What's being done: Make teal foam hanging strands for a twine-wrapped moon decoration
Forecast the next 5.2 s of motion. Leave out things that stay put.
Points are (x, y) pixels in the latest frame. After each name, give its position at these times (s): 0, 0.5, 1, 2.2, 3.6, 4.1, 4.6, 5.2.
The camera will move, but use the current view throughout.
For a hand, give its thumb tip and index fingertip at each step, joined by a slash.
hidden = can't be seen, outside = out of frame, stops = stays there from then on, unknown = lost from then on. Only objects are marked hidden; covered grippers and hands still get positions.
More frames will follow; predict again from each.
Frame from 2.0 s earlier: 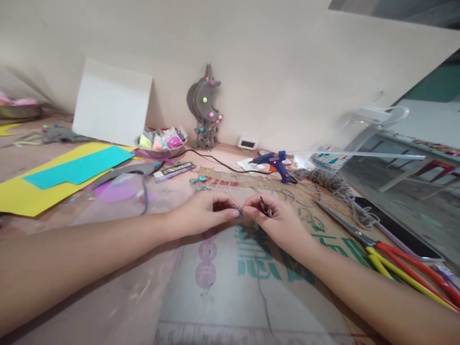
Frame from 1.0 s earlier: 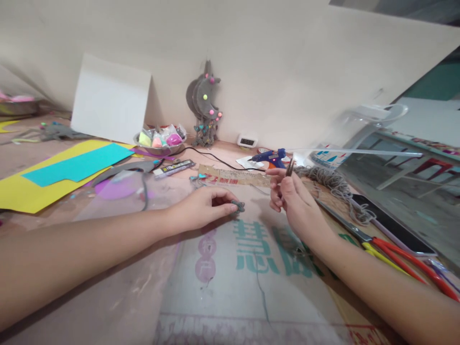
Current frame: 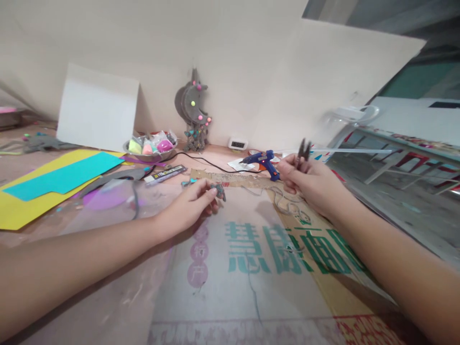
small thread snips: (303, 154) (256, 190) stops
twine strand with teal foam pieces: (220, 193) (215, 186) (217, 190) (220, 194) (226, 201) (227, 205) stops
left hand: (220, 189)/(219, 197) (213, 183)/(212, 194) (216, 187)/(215, 196) (219, 190)/(217, 196) (224, 200)/(225, 204) (224, 202)/(228, 206) (225, 204)/(227, 209) (224, 206)/(231, 209)
right hand: (275, 167)/(279, 171) (279, 190)/(287, 197) (281, 210)/(266, 213) (352, 247)/(362, 283) (238, 198)/(238, 192) (231, 211)/(226, 190) (237, 202)/(236, 200) (234, 204)/(231, 198)

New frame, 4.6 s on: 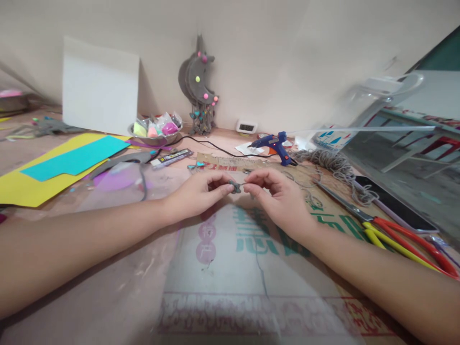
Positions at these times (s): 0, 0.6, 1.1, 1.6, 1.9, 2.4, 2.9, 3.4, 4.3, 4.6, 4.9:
small thread snips: (264, 171) (264, 171) (264, 171) (264, 171) (264, 171) (264, 171) (264, 171) (264, 171) (287, 153) (308, 133) (264, 164)
right hand: (246, 185)/(245, 183) (243, 187)/(240, 182) (243, 188)/(240, 183) (242, 189)/(240, 185) (243, 190)/(239, 186) (249, 185)/(241, 179) (258, 171)/(254, 171) (268, 169)/(284, 175) (285, 151)/(284, 156) (306, 134)/(295, 142) (265, 173)/(256, 165)

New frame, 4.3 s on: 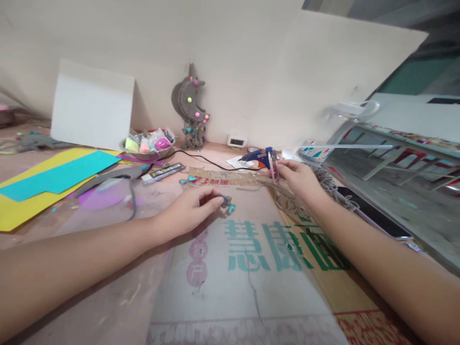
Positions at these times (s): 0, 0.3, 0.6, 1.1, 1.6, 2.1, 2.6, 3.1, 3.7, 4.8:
small thread snips: (272, 168) (289, 151) (251, 180) (237, 196) stops
right hand: (272, 165)/(271, 170) (288, 150)/(280, 158) (253, 188)/(245, 180) (241, 202)/(238, 192) (241, 202)/(239, 194) (241, 202)/(239, 195) (242, 201)/(238, 191) (240, 202)/(238, 194) (241, 201)/(238, 194) (244, 195)/(240, 185)

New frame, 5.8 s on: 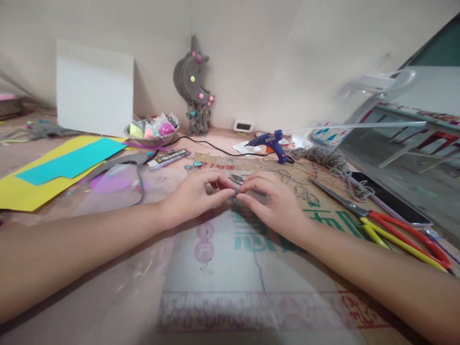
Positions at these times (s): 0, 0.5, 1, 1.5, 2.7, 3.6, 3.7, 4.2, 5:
twine strand with teal foam pieces: (236, 196) (235, 191) (235, 193) (235, 192) (240, 185) (244, 188) (244, 190) (240, 191) (245, 191)
left hand: (232, 191)/(234, 193) (231, 186)/(237, 186) (232, 190)/(234, 194) (232, 185)/(235, 188) (232, 195)/(235, 196) (236, 199)/(241, 193) (238, 201)/(241, 194) (235, 199)/(235, 201) (231, 180)/(227, 190)
right hand: (238, 195)/(240, 195) (240, 192)/(243, 194) (237, 196)/(241, 197) (239, 193)/(243, 194) (252, 179)/(248, 178) (256, 177)/(250, 181) (255, 178)/(247, 181) (249, 183)/(240, 185) (253, 183)/(243, 182)

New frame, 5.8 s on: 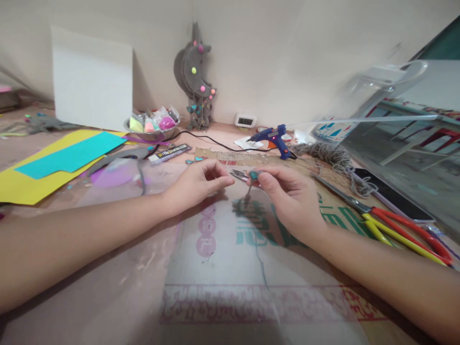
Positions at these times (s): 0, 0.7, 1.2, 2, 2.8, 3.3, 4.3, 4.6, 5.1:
small thread snips: (243, 177) (242, 178) (242, 177) (244, 177) (242, 177) (243, 177) (260, 155) (245, 179) (248, 179)
twine strand with teal foam pieces: (249, 190) (245, 187) (246, 186) (245, 185) (244, 186) (245, 185) (240, 188) stops
twine strand with teal foam pieces: (212, 177) (197, 172) (197, 172) (197, 172) (197, 172) (197, 172) hidden hidden hidden
left hand: (235, 179)/(226, 183) (240, 201)/(246, 200) (240, 196)/(242, 199) (238, 198)/(240, 197) (237, 196)/(239, 197) (238, 200)/(239, 200) (234, 187)/(234, 192) (231, 185)/(230, 189) (230, 183)/(231, 187)
right hand: (258, 175)/(251, 176) (257, 175)/(247, 176) (254, 173)/(248, 177) (253, 173)/(254, 171) (251, 174)/(252, 176) (252, 171)/(252, 175) (267, 160)/(257, 157) (251, 182)/(243, 170) (250, 184)/(245, 170)

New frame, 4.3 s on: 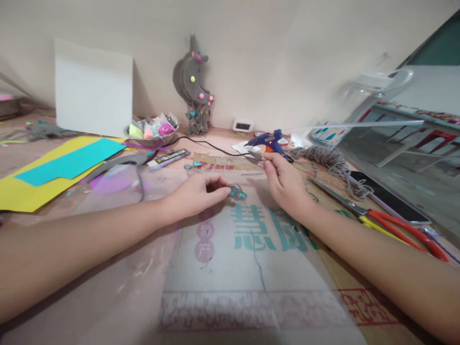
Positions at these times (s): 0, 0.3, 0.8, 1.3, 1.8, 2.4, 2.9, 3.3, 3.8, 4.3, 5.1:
small thread snips: (257, 160) (243, 183) (245, 183) (243, 183) (242, 183) (241, 183) (242, 184) (242, 184) (244, 180) (265, 167) (250, 177)
twine strand with teal foam pieces: (238, 193) (236, 191) (235, 191) (234, 191) (234, 191) (235, 191) (235, 191) (235, 192) (234, 192) (230, 185) (230, 185)
left hand: (232, 192)/(232, 196) (229, 190)/(228, 194) (228, 188)/(229, 191) (227, 188)/(227, 191) (228, 189)/(226, 193) (228, 189)/(227, 193) (228, 190)/(227, 194) (228, 191)/(227, 195) (230, 190)/(229, 193) (228, 182)/(227, 183) (228, 184)/(228, 186)
right hand: (264, 165)/(254, 161) (248, 187)/(240, 175) (248, 189)/(242, 174) (247, 186)/(242, 178) (245, 186)/(241, 178) (247, 186)/(241, 179) (246, 187)/(240, 180) (246, 188)/(240, 180) (248, 184)/(243, 176) (266, 172)/(251, 178) (250, 184)/(241, 171)

